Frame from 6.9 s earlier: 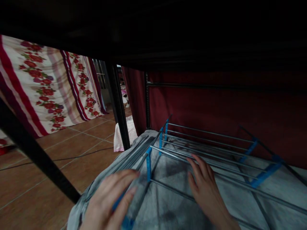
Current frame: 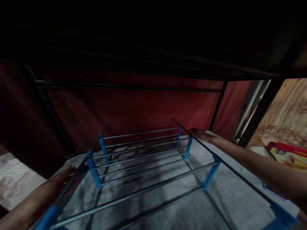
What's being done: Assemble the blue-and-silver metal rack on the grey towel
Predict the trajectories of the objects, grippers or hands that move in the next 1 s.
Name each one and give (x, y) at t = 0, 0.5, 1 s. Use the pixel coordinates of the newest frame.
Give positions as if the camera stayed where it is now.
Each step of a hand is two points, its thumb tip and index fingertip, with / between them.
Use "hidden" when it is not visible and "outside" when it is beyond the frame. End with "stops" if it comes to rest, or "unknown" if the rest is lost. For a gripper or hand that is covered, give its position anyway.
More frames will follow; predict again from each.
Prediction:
silver metal rod: (156, 186) (149, 184) (153, 182)
blue-and-silver metal rack: (151, 171) (148, 178) (147, 180)
right hand: (188, 127)/(186, 129) (135, 199)/(141, 192) (135, 196)/(140, 193)

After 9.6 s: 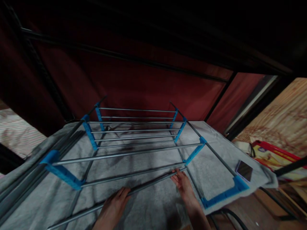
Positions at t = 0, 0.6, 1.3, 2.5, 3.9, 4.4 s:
silver metal rod: (130, 192) (138, 183) (143, 173) (141, 170) (149, 167) (149, 164)
left hand: (125, 196)/(132, 191) (130, 188)/(133, 185) (139, 177)/(140, 174) (140, 173)/(142, 169) (142, 174)/(143, 172) (141, 170)/(143, 169)
right hand: (177, 171)/(178, 171) (181, 162)/(181, 162) (186, 153)/(185, 153) (187, 152)/(186, 151) unknown

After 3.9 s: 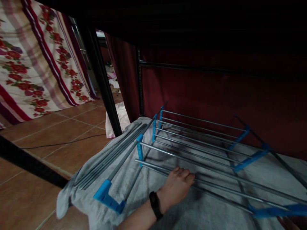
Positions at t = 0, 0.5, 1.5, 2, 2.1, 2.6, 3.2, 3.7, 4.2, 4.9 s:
silver metal rod: (199, 181) (200, 177) (187, 169) (187, 170) (191, 172) (199, 177) (199, 177) (199, 178) (199, 176) (192, 176)
left hand: (191, 183)/(192, 182) (190, 179)/(192, 178) (188, 170)/(193, 171) (186, 172)/(193, 173) (186, 174)/(193, 175) (189, 178)/(194, 177) (150, 170)/(152, 168) (133, 147)/(142, 150) (133, 142)/(141, 150) (134, 142)/(139, 150)

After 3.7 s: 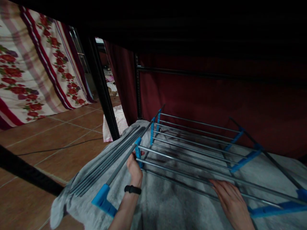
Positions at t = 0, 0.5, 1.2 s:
silver metal rod: (197, 180) (197, 178) (190, 178)
right hand: (216, 191)/(209, 182) (196, 187)/(187, 175) (148, 162)/(140, 153)

